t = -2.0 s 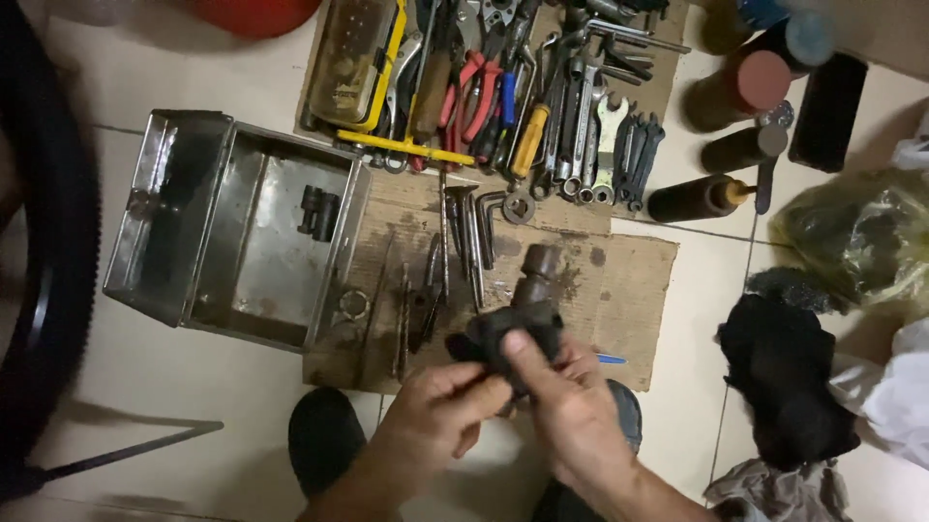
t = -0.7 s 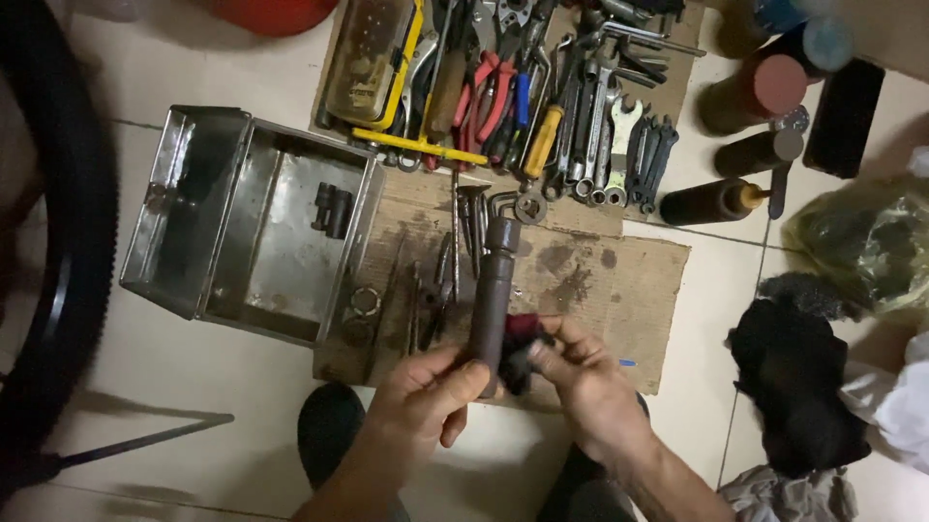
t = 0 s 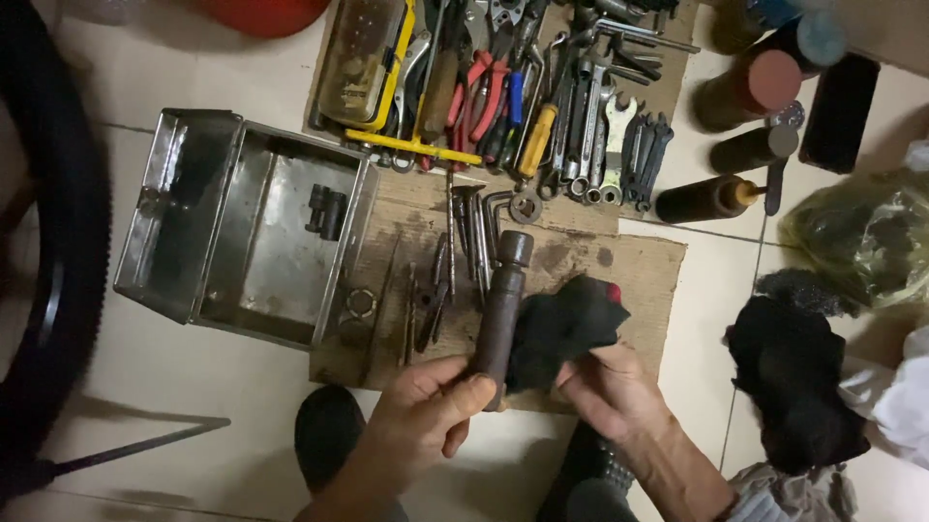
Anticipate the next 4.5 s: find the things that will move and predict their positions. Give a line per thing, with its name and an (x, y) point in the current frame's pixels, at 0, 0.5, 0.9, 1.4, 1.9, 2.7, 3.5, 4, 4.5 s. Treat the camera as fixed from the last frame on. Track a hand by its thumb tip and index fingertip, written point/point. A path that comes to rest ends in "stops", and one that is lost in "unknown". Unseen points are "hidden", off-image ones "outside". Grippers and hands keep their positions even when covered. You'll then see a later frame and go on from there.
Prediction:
dark cleaning rag with red patch: (566, 328) (544, 322) (570, 310) (558, 338) (539, 331) (537, 327) (554, 301) (565, 292) (566, 303)
thick dark cylindrical metal tool: (501, 316) (504, 315) (495, 313) (511, 315) (514, 316) (508, 321) (521, 355) (527, 348) (534, 357)
left hand: (482, 389)/(499, 398) (483, 392)/(501, 387) (477, 385)/(494, 392) (494, 392)/(505, 398) (500, 388)/(509, 371) (501, 377)/(477, 349) (496, 420)/(502, 437) (508, 419)/(504, 422) (522, 419)/(502, 397)
right hand: (579, 335)/(566, 328) (534, 328)/(537, 323) (613, 296)/(604, 303) (581, 342)/(576, 311) (551, 324)/(550, 350) (534, 309)/(529, 315) (554, 300)/(537, 263) (591, 287)/(554, 270) (558, 297)/(547, 270)

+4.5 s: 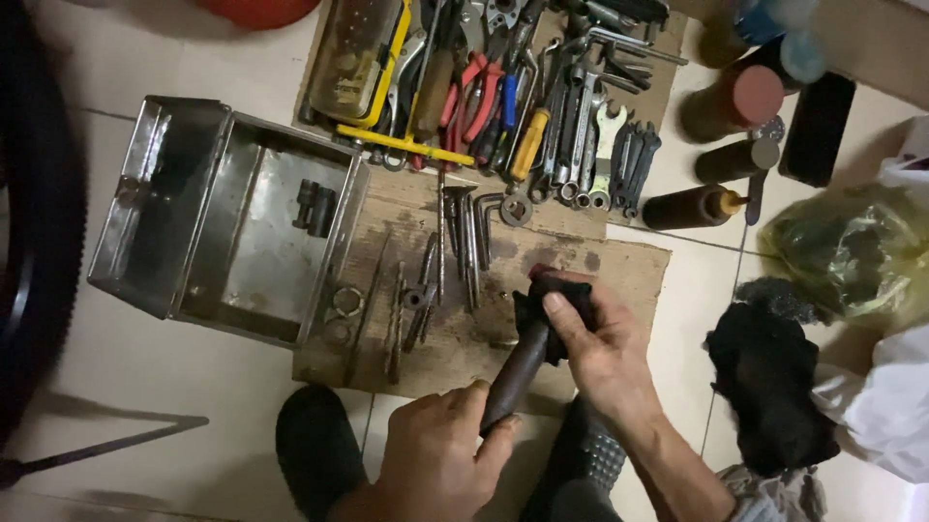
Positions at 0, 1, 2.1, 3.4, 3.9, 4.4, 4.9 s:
dark cleaning rag with red patch: (555, 309) (538, 301) (552, 332) (563, 321) (549, 331) (546, 341) (574, 329)
thick dark cylindrical metal tool: (523, 362) (526, 362) (514, 361) (527, 373) (508, 372) (520, 384) (518, 375)
left hand: (510, 425)/(490, 403) (526, 440)/(512, 433) (517, 431)/(501, 417) (507, 427)/(495, 389) (494, 419)/(488, 376) (506, 438)/(493, 397) (510, 437)/(513, 431)
right hand: (547, 303)/(536, 276) (554, 333)/(533, 284) (555, 316)/(546, 292) (566, 302)/(555, 300) (576, 347)/(538, 298) (558, 372)/(537, 309) (606, 304)/(586, 301)

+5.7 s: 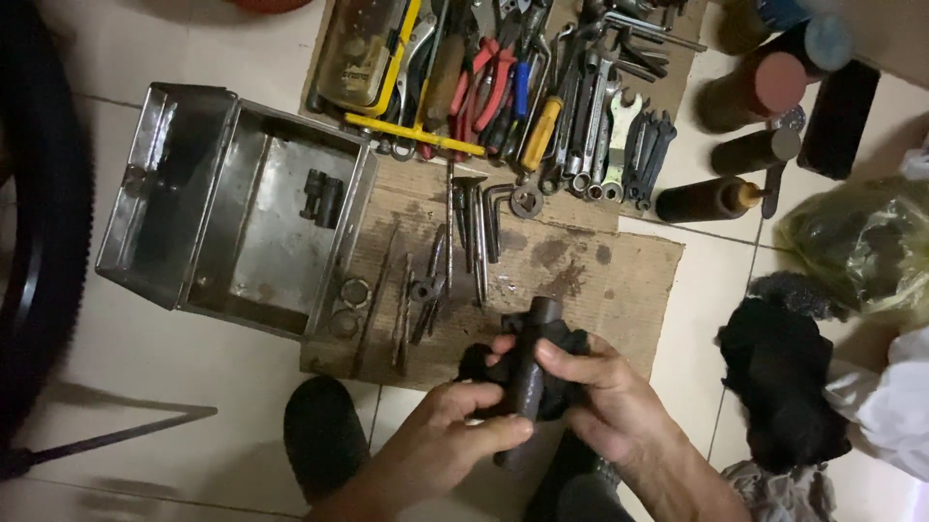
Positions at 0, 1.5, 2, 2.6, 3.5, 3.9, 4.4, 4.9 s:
dark cleaning rag with red patch: (544, 370) (518, 366) (514, 367) (541, 371) (553, 362) (547, 365) (546, 377) (530, 398)
thick dark cylindrical metal tool: (527, 380) (499, 346) (491, 354) (396, 290) (297, 256) (293, 279) (288, 269) (288, 269)
small black metal chain tool: (322, 199) (322, 199) (322, 199) (322, 199) (322, 199) (322, 199) (303, 173) (323, 171)
left hand: (517, 428)/(519, 438) (500, 397)/(493, 390) (477, 389)/(487, 405) (385, 357)/(389, 360) (273, 296)/(275, 299) (265, 277)/(263, 277) (296, 198)/(283, 193) (288, 175)/(266, 155)
right hand: (542, 348)/(511, 334) (520, 354)/(506, 339) (515, 357)/(501, 323) (552, 355)/(547, 333) (573, 354)/(567, 337) (564, 357)/(557, 350) (566, 365)/(558, 360) (543, 366)/(531, 364)

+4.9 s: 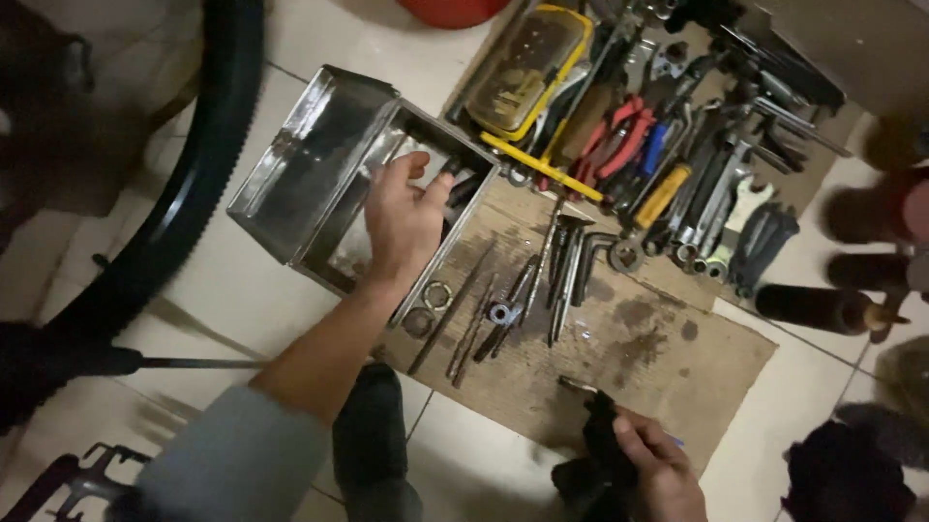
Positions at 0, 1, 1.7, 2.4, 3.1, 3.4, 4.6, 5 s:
dark cleaning rag with red patch: (602, 454) (614, 430) (607, 424) (661, 427) (675, 440) (682, 436) (713, 403) (744, 390)
thin steel wrench with flared angled head: (563, 254) (563, 254) (563, 254) (563, 254) (571, 256) (577, 252) (644, 470) (661, 436)
left hand: (445, 183)/(431, 161) (585, 439)/(555, 450) (575, 422)/(571, 400) (576, 292)/(571, 292) (579, 271)/(553, 279) (579, 269)/(568, 280) (678, 470)/(672, 476) (680, 450)/(688, 463)
right hand: (624, 426)/(609, 420) (650, 427)/(625, 409) (642, 425)/(617, 401) (706, 450)/(697, 435) (726, 458)/(689, 436) (727, 452)/(694, 432) (727, 434)/(732, 414) (775, 403)/(752, 378)

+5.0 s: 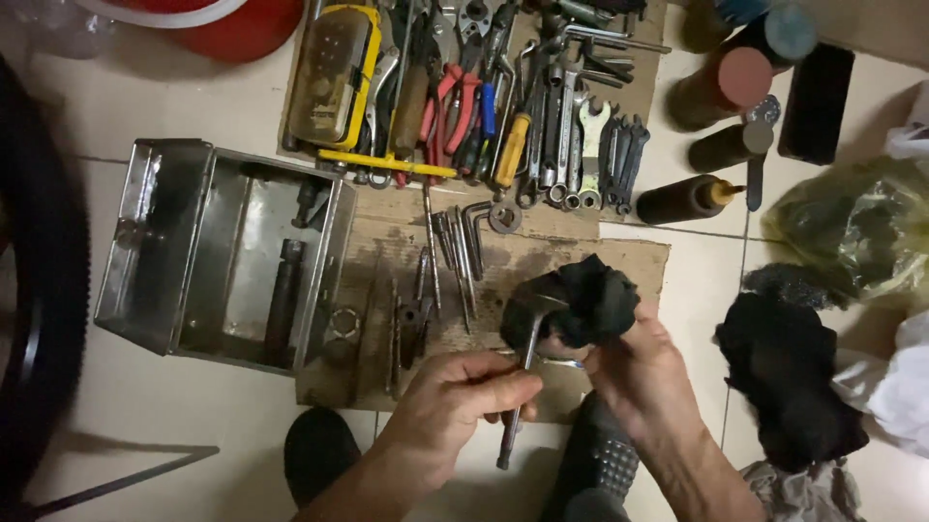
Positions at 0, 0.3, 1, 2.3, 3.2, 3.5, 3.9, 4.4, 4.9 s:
dark cleaning rag with red patch: (578, 304) (525, 315) (539, 329) (544, 328) (544, 363) (557, 381) (503, 369) (610, 318) (537, 311)
thin steel wrench with flared angled head: (521, 374) (525, 384) (537, 411) (546, 361) (509, 367) (510, 379) (505, 357) (500, 333) (532, 318)
left hand: (525, 384)/(540, 392) (529, 387)/(539, 390) (531, 400)/(553, 409) (499, 349)/(481, 380) (491, 393)/(503, 344) (482, 386)/(485, 368) (482, 382)/(490, 374) (440, 365)/(461, 354) (485, 362)/(499, 358)
right hand: (602, 307)/(583, 291) (537, 337)/(544, 324) (550, 350)/(531, 320) (553, 356)/(548, 310) (586, 400)/(507, 335) (603, 409)/(542, 351) (537, 386)/(510, 344) (623, 352)/(606, 325) (541, 317)/(540, 296)

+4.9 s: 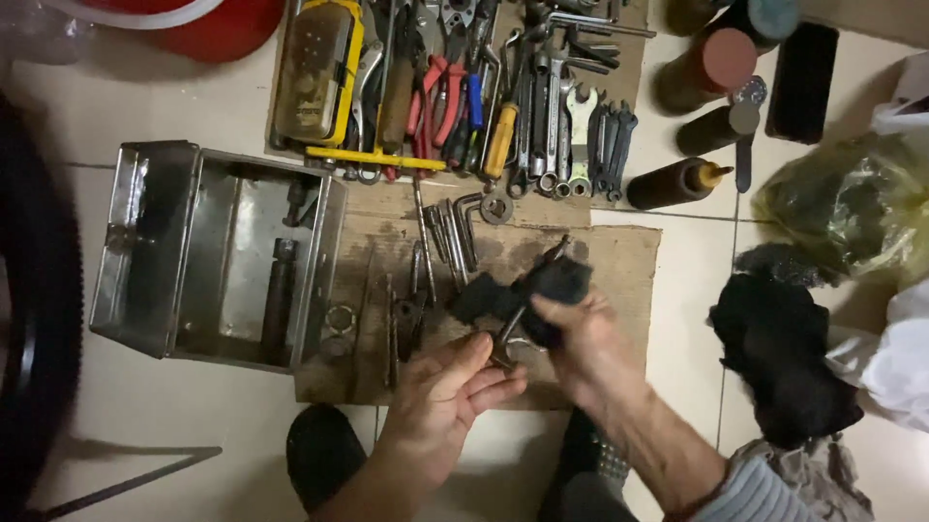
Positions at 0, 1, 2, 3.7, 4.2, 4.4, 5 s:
dark cleaning rag with red patch: (531, 299) (529, 295) (571, 343) (588, 329) (575, 344) (569, 350) (549, 372)
thin steel wrench with flared angled head: (525, 304) (494, 326) (520, 357) (264, 270) (280, 282) (287, 283) (278, 303)
left hand: (480, 349)/(493, 345) (462, 362)/(472, 340) (498, 406)/(494, 364) (268, 309)/(265, 302) (266, 301)/(265, 298) (275, 308)/(273, 308) (447, 290)/(436, 289)
right hand: (535, 304)/(534, 284) (554, 279)/(538, 278) (572, 317)/(569, 326) (620, 311)/(616, 301) unknown

